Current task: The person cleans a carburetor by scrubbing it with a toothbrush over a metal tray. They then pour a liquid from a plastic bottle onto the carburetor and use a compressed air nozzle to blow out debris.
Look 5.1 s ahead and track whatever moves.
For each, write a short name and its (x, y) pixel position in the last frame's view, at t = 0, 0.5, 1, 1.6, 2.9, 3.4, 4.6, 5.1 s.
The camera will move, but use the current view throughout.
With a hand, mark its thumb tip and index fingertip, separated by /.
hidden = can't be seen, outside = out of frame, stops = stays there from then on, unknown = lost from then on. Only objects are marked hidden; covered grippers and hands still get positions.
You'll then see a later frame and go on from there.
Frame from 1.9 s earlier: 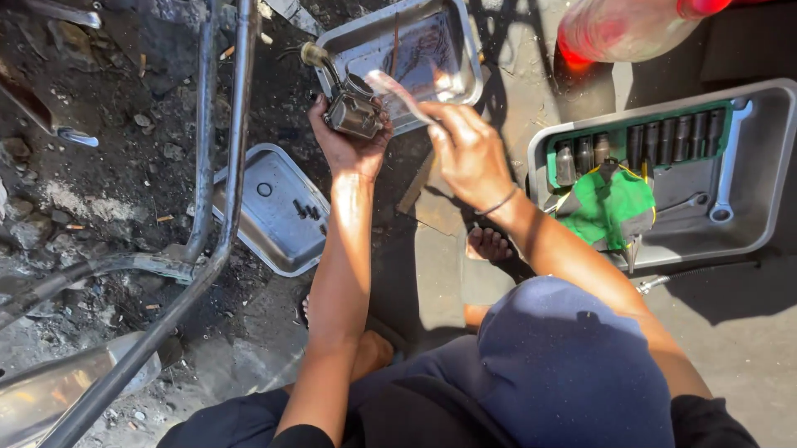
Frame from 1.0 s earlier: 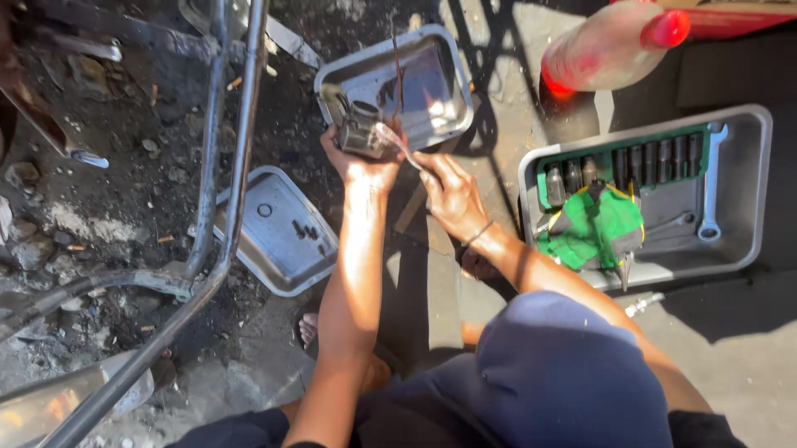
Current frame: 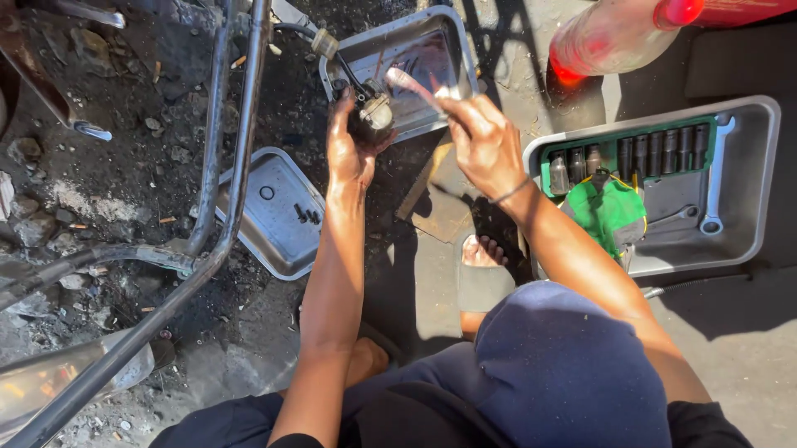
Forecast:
metal carburetor: (371, 116) (358, 105) (372, 113) (353, 112) (365, 109) (364, 125) (362, 146) (357, 132)
pink and white toothbrush: (420, 91) (449, 64) (401, 118) (432, 107) (407, 118) (424, 103) (411, 75) (440, 43)
left hand: (352, 95)/(359, 91) (389, 128)/(354, 88) (392, 128)/(363, 89) (391, 122)/(363, 109) (401, 119)/(377, 106) (381, 143)/(334, 88) (375, 156)/(347, 101) (378, 151)/(340, 94)
right hand: (448, 128)/(435, 108) (469, 94)/(466, 79) (451, 144)/(432, 121) (453, 136)/(439, 119) (433, 143)/(420, 131) (457, 146)/(440, 128) (449, 93)/(429, 76) (460, 67)/(453, 53)

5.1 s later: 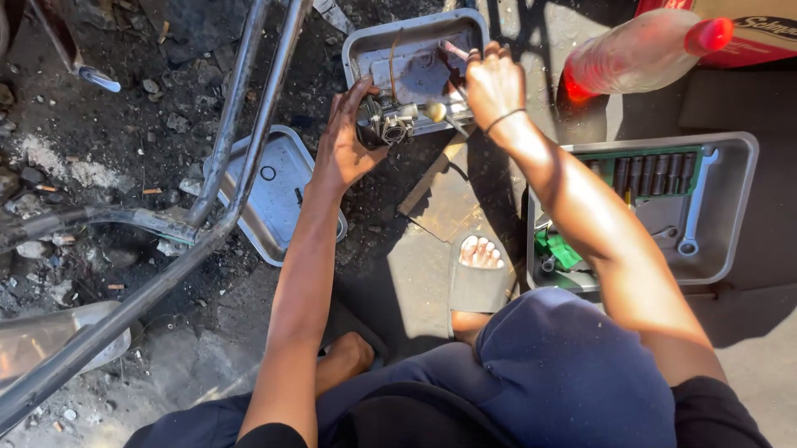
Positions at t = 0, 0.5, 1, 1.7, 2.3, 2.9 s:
metal carburetor: (384, 122) (398, 124) (405, 92) (418, 90) stops
pink and white toothbrush: (458, 52) (418, 117) (471, 68) (431, 109) (443, 82) (425, 110)
left hand: (390, 148)/(364, 85) (404, 143)/(380, 75) (409, 121)/(396, 83) (404, 155)/(414, 79) (331, 69)/(405, 58) (331, 71)/(389, 54)
right hand: (475, 78)/(469, 63) (440, 117)/(435, 105) (481, 87)/(473, 89) (447, 138)/(438, 118) (460, 114)/(455, 89) (445, 135)/(437, 112)

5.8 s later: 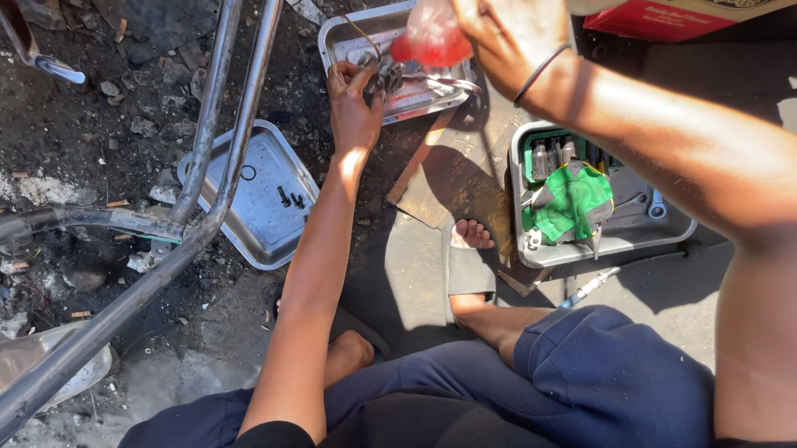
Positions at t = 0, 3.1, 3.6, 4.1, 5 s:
metal carburetor: (377, 78) (365, 60) (370, 52) (354, 54) (362, 76)
plastic bottle with red cap: (438, 31) hidden (556, 48) (590, 56) (591, 69)
left hand: (381, 93)/(376, 69) (337, 68)/(349, 55) (342, 56)/(361, 54) (332, 66)/(346, 60) (352, 80)/(365, 84)

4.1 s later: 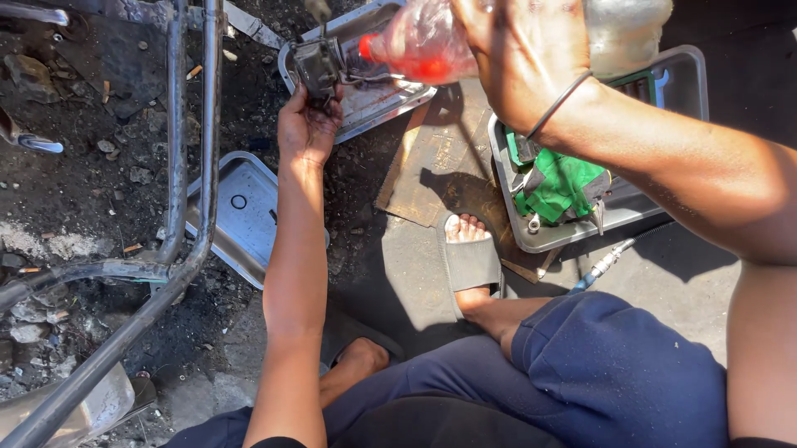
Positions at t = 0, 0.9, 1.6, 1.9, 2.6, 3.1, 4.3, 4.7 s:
metal carburetor: (316, 70) (323, 91) (329, 88) (327, 88) (343, 65) (340, 87) (318, 52) (318, 29)
plastic bottle with red cap: (511, 35) (500, 52) (503, 42) (500, 47) (521, 34) (531, 28) (540, 26) (540, 26)
compressed air gun with hose: (582, 284) (582, 284) (582, 284) (582, 284) hidden hidden (642, 327) (602, 268)
left hand: (303, 84)/(317, 75) (324, 94)/(337, 95) (325, 94)/(336, 89) (323, 92)/(338, 93) (345, 91)/(329, 72) (328, 109)/(326, 82) (302, 42)/(293, 31) (311, 11)/outside
right hand: (501, 40)/outside (465, 55)/(428, 2) (468, 45)/outside (465, 53)/(426, 5) unknown

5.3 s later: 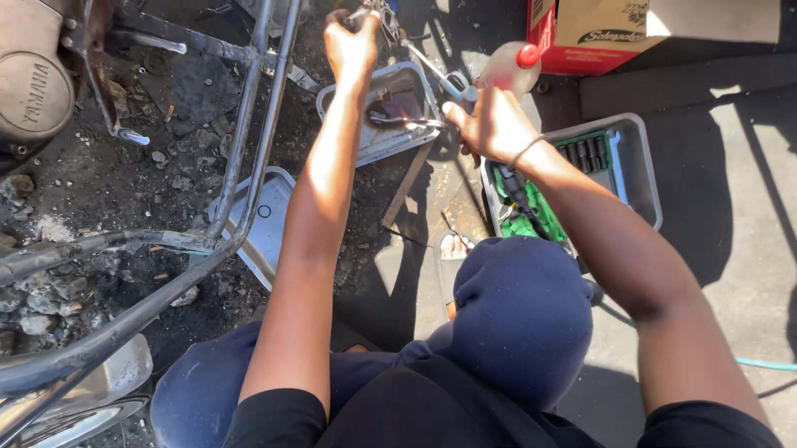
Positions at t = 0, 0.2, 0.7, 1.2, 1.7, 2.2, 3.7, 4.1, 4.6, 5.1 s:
metal carburetor: (376, 17) (369, 21) (370, 27) (372, 21) (366, 26) (366, 27) (367, 28) (362, 30) (358, 23) (341, 4)
compressed air gun with hose: (460, 91) (455, 87) (450, 88) (448, 88) (441, 87) (440, 70) (468, 67) (460, 79) (432, 76) (436, 78)
left hand: (374, 14)/(349, 12) (368, 13)/(346, 15) (368, 21)/(349, 22) (364, 19)/(345, 21) (358, 20)/(341, 25) (361, 30)/(342, 20) (359, 47)/(340, 26) (355, 46)/(337, 25) (353, 45)/(333, 18) (340, 28)/outside
right hand: (449, 106)/(476, 127) (445, 101)/(468, 126) (441, 99)/(465, 126) (435, 98)/(467, 127) (430, 102)/(458, 123) (446, 89)/(447, 96) (455, 91)/(476, 118) (444, 97)/(477, 125) (418, 98)/(451, 118) (433, 96)/(465, 114)

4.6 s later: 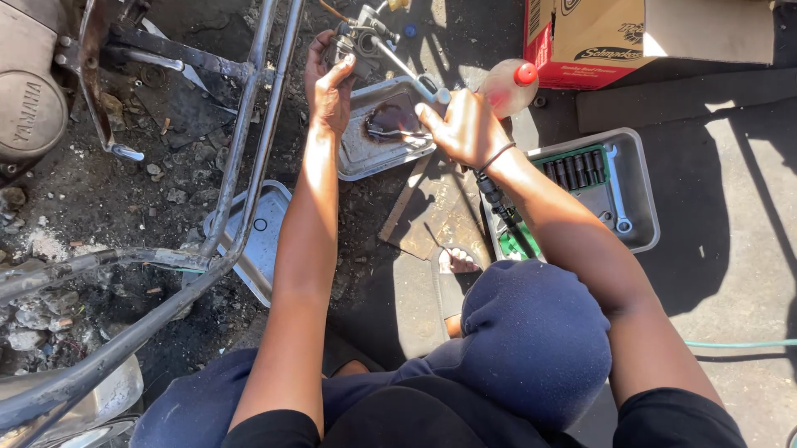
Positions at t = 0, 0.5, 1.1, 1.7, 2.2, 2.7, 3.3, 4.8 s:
metal carburetor: (357, 37) (341, 20) (229, 40) (229, 34) (234, 30) (238, 32) (223, 47) (236, 59)
compressed air gun with hose: (432, 93) (448, 93) (330, 71) (303, 88) (335, 93) (348, 100) (325, 87) (321, 96)
left hand: (352, 59)/(332, 33) (339, 43)/(310, 8) (219, 48)/(190, 23) (262, 35)/(208, 14) (237, 25)/(209, 23) (212, 39)/(214, 35) (183, 52)/(210, 37) (205, 49)/(225, 45)
right hand: (418, 112)/(450, 133) (432, 111)/(465, 129) (329, 98)/(370, 82) (305, 113)/(345, 113) (341, 120)/(361, 104) (353, 122)/(370, 118) (325, 113)/(344, 117) (315, 115)/(342, 121)

